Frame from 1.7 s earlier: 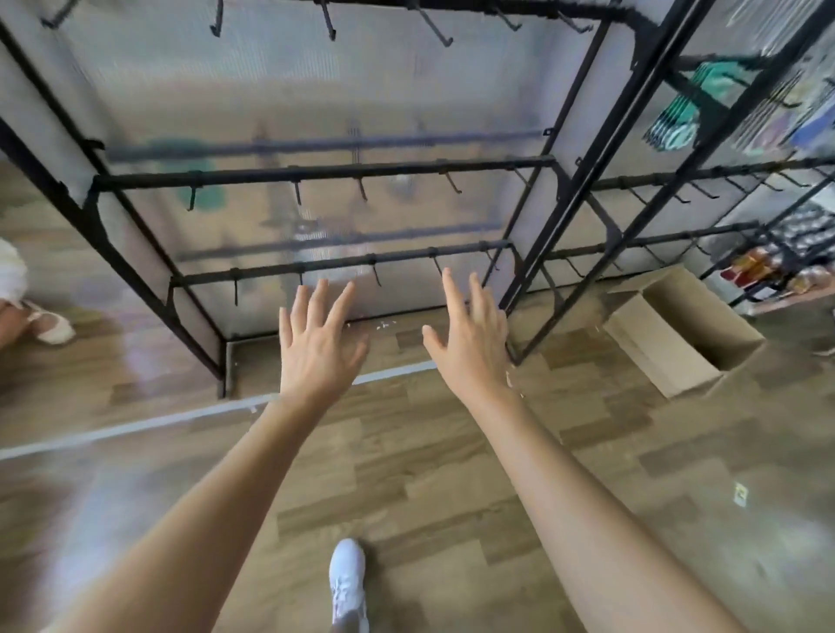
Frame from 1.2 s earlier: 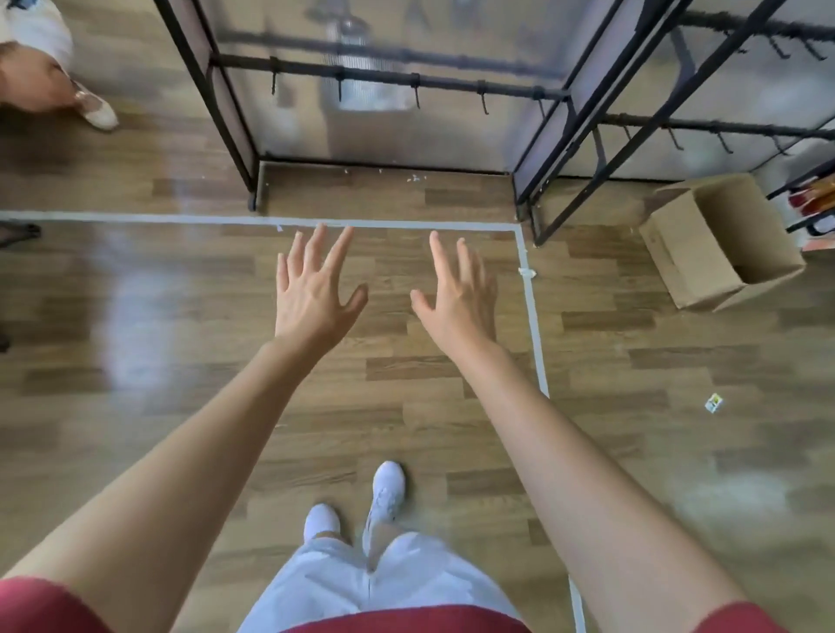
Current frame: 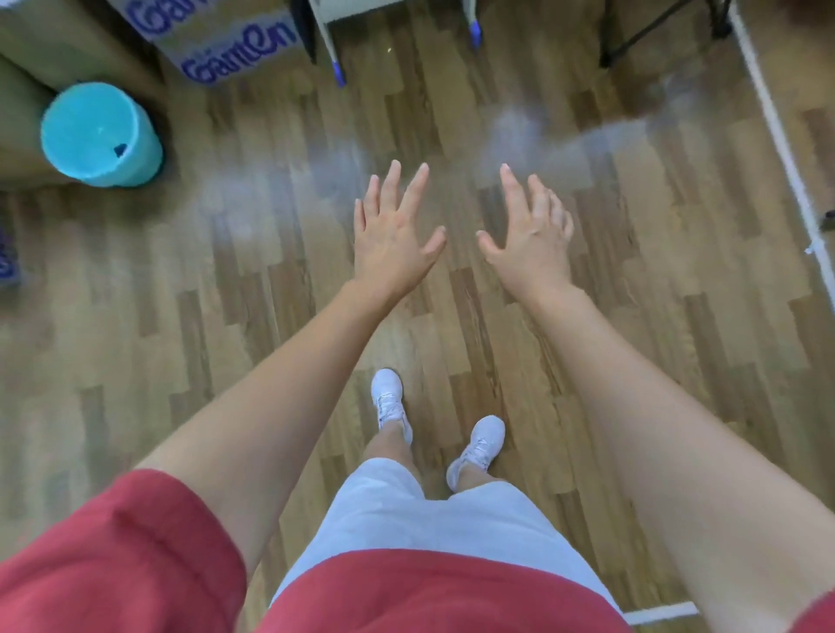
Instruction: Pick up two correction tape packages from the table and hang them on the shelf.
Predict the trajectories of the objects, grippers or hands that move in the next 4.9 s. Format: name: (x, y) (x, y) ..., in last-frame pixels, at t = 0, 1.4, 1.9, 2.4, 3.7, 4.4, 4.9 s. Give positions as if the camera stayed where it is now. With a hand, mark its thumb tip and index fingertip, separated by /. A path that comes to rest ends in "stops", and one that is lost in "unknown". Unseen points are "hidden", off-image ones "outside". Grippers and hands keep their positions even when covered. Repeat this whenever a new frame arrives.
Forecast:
left hand: (438, 223)/(420, 161) outside outside outside outside outside outside
right hand: (482, 228)/(511, 162) outside outside outside outside outside outside

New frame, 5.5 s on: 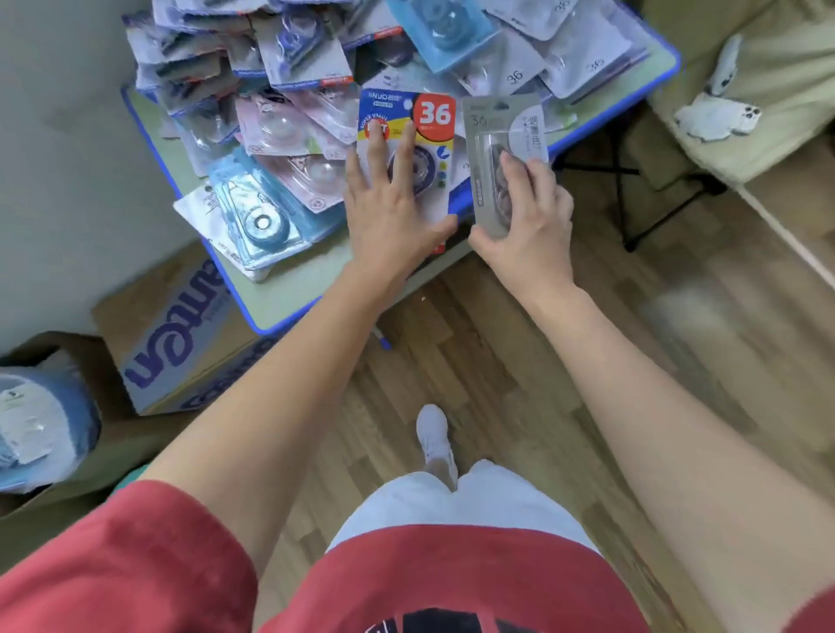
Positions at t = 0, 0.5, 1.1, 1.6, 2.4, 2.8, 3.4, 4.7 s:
blue and yellow package with blue correction tape: (406, 159) (587, 344) (816, 629) outside outside hidden hidden hidden
olive gray correction tape package: (506, 163) (676, 399) outside outside outside hidden hidden hidden
left hand: (452, 212)/(404, 121) (609, 397)/(612, 308) outside outside outside unknown
right hand: (474, 227)/(506, 157) (614, 436)/(678, 397) outside outside outside unknown

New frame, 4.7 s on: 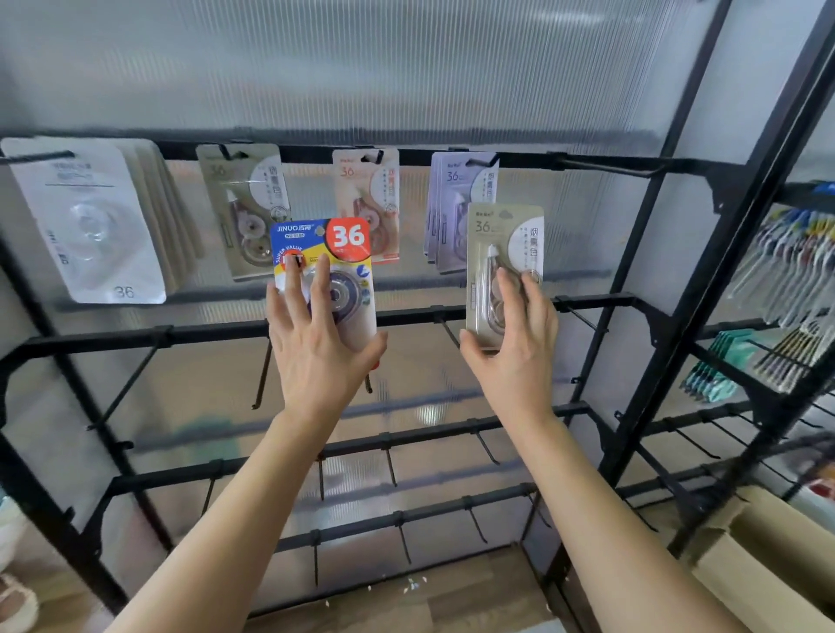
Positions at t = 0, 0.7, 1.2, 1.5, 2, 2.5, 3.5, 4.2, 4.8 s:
blue and yellow package with blue correction tape: (326, 290) (196, 296) (161, 286) (156, 283) (150, 284) (211, 289) (593, 235) (620, 226) (570, 212)
olive gray correction tape package: (505, 275) (352, 246) (275, 225) (257, 217) (265, 215) (264, 234) (264, 234) (264, 234) hidden
left hand: (377, 331)/(318, 256) (260, 333)/(174, 264) (218, 327)/(126, 255) (211, 322)/(117, 249) (204, 326)/(114, 250) (256, 329)/(184, 258) (672, 282)/(624, 210) (706, 263)/(663, 196) (632, 257)/(606, 187)
right hand: (466, 330)/(500, 275) (319, 308)/(341, 247) (242, 289)/(261, 225) (223, 283)/(240, 216) (235, 270)/(248, 207) (303, 289)/(309, 235) (647, 327)/(660, 278) (654, 314)/(663, 267) (648, 308)/(652, 259)

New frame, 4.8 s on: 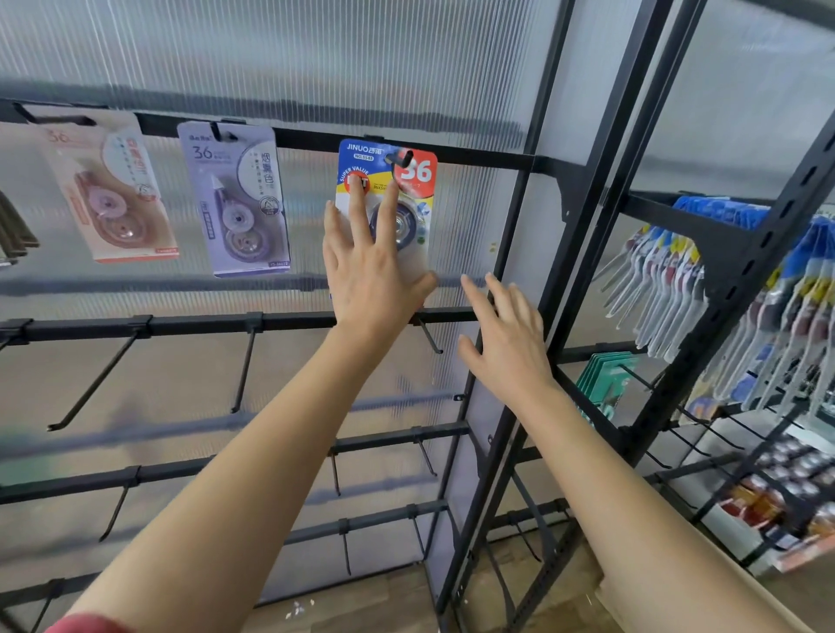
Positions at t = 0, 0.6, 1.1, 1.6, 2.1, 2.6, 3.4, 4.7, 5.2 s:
left hand: (431, 267)/(386, 178) (414, 240)/(376, 165) (397, 293)/(371, 230) (355, 471)/(332, 400) outside outside unknown
right hand: (460, 330)/(467, 271) (447, 305)/(453, 249) (444, 341)/(451, 283) (392, 505)/(397, 429) outside outside unknown

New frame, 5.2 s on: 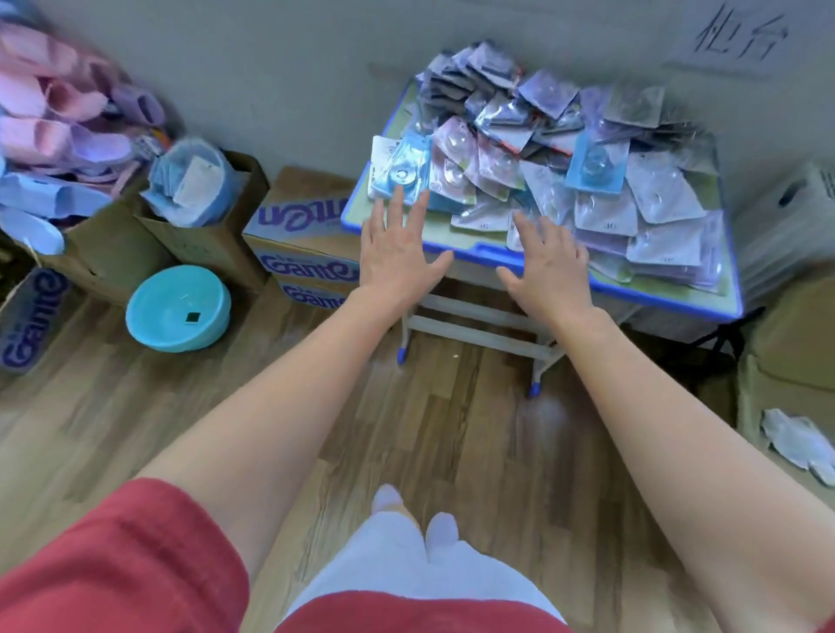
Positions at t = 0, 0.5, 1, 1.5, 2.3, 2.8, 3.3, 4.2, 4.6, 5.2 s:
blue and yellow package with silver correction tape: (493, 65) (493, 65) (493, 65) (498, 70) (486, 57) (448, 96) (386, 201) (370, 490) outside outside
purple correction tape package: (548, 91) (548, 91) (548, 91) (546, 96) (548, 76) (517, 130) (466, 231) (407, 606) outside outside
left hand: (446, 246)/(419, 184) (473, 100)/(457, 48) (501, 77)/(490, 32) (516, 89)/(506, 54) (501, 85)/(491, 43) (458, 131)/(450, 84) (402, 242)/(389, 191) (346, 562)/(370, 488) outside outside
right hand: (499, 264)/(519, 207) (522, 126)/(548, 86) (529, 95)/(556, 73) (521, 83)/(552, 77) (524, 78)/(550, 57) (486, 134)/(519, 106) (435, 245)/(467, 205) (360, 602)/(423, 579) outside outside

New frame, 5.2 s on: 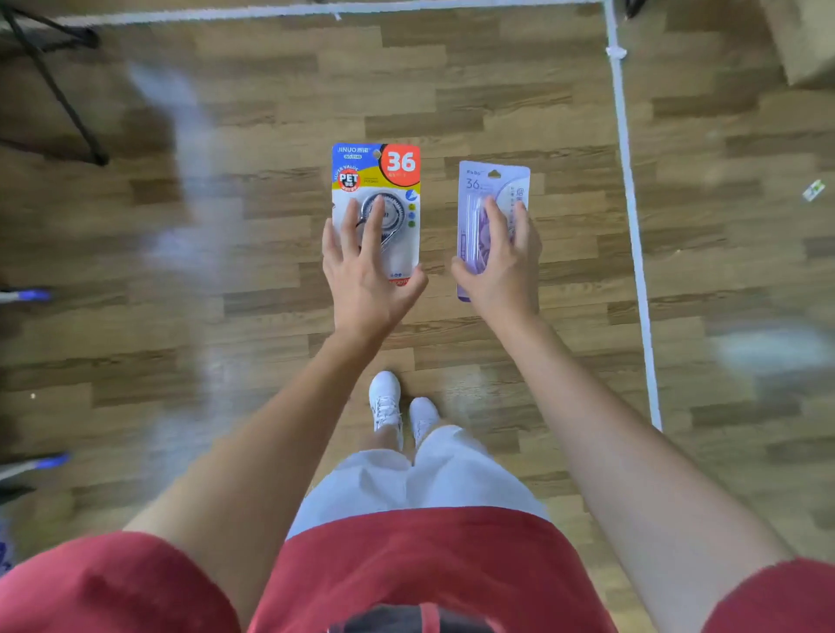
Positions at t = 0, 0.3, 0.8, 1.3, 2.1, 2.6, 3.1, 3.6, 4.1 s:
blue and yellow package with silver correction tape: (376, 214) (460, 99) outside outside hidden hidden hidden hidden hidden
purple correction tape package: (493, 231) (590, 138) outside outside hidden hidden hidden hidden hidden
left hand: (416, 264)/(378, 206) (488, 162)/(462, 95) outside outside unknown
right hand: (458, 254)/(491, 197) (547, 162)/(593, 105) outside outside unknown

